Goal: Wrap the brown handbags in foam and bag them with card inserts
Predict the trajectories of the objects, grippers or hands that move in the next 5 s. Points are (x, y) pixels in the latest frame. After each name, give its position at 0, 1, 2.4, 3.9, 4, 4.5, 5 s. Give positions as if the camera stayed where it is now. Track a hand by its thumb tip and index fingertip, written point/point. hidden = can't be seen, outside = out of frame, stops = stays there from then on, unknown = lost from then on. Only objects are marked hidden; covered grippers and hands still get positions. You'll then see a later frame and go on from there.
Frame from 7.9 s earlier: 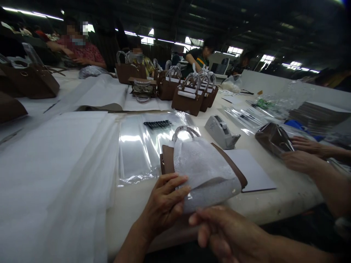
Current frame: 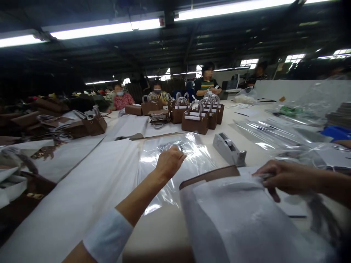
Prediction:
brown handbag wrapped in white foam: hidden (203, 183) (184, 166) stops
clear plastic bag with black print: (173, 167) (179, 164) (189, 165) (187, 160) (184, 157) (181, 161) (183, 162)
white card insert: (282, 199) (282, 199) (262, 182) hidden (228, 208) (183, 160) (181, 160)
white card insert with brown back: hidden hidden hidden (267, 177) (267, 177) (267, 177) (258, 184)
left hand: (186, 156)/(182, 161) (176, 192)/(182, 188) (234, 228)/(241, 223) (189, 185)/(189, 175) (184, 179)/(184, 177) (194, 186)/(193, 181) (191, 185)/(192, 176)

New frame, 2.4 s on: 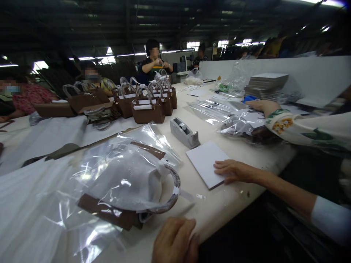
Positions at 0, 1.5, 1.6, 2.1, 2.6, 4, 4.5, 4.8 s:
brown handbag wrapped in white foam: (125, 183) (125, 183) (125, 183) (125, 183) (125, 183) (125, 183) (129, 175) (131, 174)
clear plastic bag with black print: (118, 186) (107, 184) (104, 181) (106, 184) (115, 182) (123, 185) (131, 169) (133, 168)
white card insert: (210, 162) hidden (176, 221) (119, 175) (119, 174) (119, 174) (110, 165) (111, 163)
white card insert with brown back: hidden (208, 166) (208, 166) (208, 166) (208, 165) hidden (196, 202) (180, 190)
left hand: (189, 235)/(194, 226) (125, 215)/(119, 204) (115, 211)/(116, 206) (139, 206)/(137, 200) (137, 204)/(138, 191) (178, 216)/(169, 200) (139, 190)/(137, 190) (141, 190)/(138, 190)

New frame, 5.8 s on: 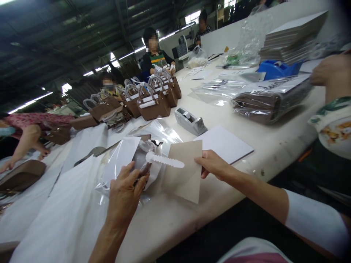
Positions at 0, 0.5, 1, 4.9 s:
brown handbag wrapped in white foam: (137, 164) (135, 164) (134, 164) (169, 164)
clear plastic bag with black print: (135, 159) (133, 160) (133, 160) (150, 168)
white card insert with brown back: (181, 170) (175, 170) (192, 169) (162, 130)
left hand: (146, 175)/(145, 175) (145, 175)/(144, 176) (143, 175)/(143, 177) (82, 163)/(83, 163)
right hand: (193, 162)/(191, 164) (191, 159)/(190, 160) (193, 149)/(192, 149) (134, 107)/(145, 105)

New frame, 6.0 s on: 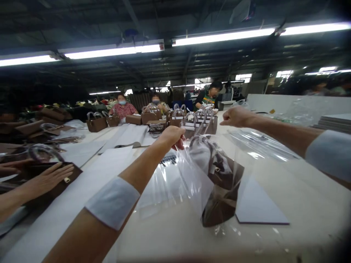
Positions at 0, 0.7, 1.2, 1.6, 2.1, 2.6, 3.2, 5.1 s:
brown handbag wrapped in white foam: (214, 179) (214, 186) (211, 174) (211, 180) (211, 188) (214, 183) (224, 180) (205, 186)
clear plastic bag with black print: (211, 175) (210, 178) (206, 167) (206, 175) (207, 189) (211, 183) (222, 175) (207, 183)
white card insert: (196, 179) (195, 175) (191, 164) (190, 174) (187, 191) (192, 188) (203, 182) (192, 186)
left hand: (185, 127)/(185, 136) (183, 133)/(181, 143) (173, 197)/(177, 201) (204, 208)/(215, 214) (165, 162)/(166, 162) (180, 154)/(182, 147) (197, 141)/(205, 139) (176, 146)/(185, 145)
right hand: (220, 125)/(228, 125) (224, 139)/(236, 145) (207, 134)/(211, 138) unknown

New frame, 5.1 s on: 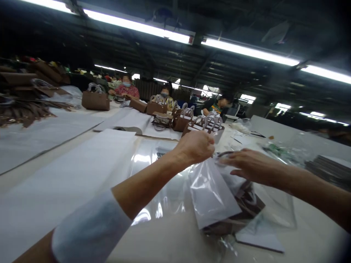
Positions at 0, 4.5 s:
left hand: (210, 148)/(216, 149) (46, 219)/(39, 233)
right hand: (231, 171)/(220, 163) (191, 138)/(185, 135)

